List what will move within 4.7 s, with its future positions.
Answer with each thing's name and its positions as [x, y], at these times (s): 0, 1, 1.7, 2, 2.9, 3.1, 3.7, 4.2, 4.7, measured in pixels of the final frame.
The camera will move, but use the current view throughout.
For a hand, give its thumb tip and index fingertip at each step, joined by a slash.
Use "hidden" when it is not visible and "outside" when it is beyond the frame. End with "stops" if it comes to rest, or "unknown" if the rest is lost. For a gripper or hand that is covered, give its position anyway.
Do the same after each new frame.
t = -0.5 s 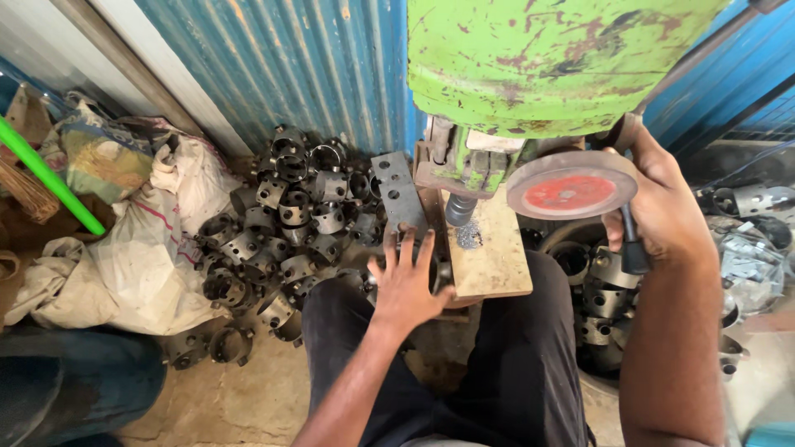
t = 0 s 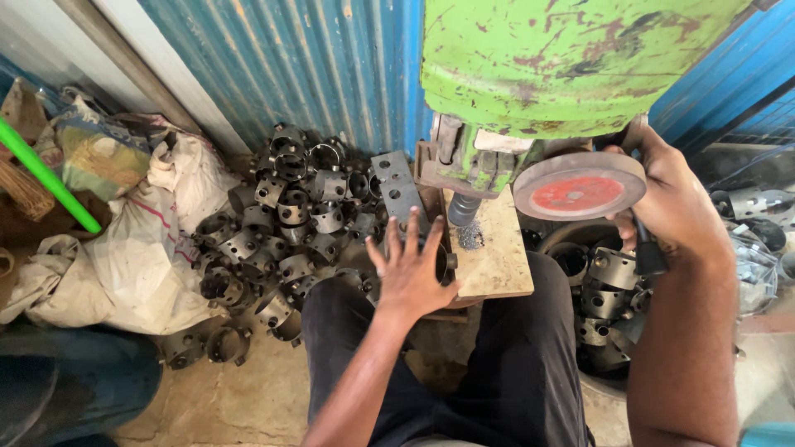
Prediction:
metal ring collar: [429, 258] [426, 234] stops
left hand: [451, 289]/[434, 220] [440, 262]/[424, 202] stops
right hand: [600, 159]/[597, 155] [602, 161]/[605, 156] [612, 159]/[609, 152] [609, 165]/[606, 150] [598, 175]/[603, 157] [599, 173]/[603, 157] [603, 167]/[605, 156] [597, 167]/[601, 155] [588, 181]/[590, 163]

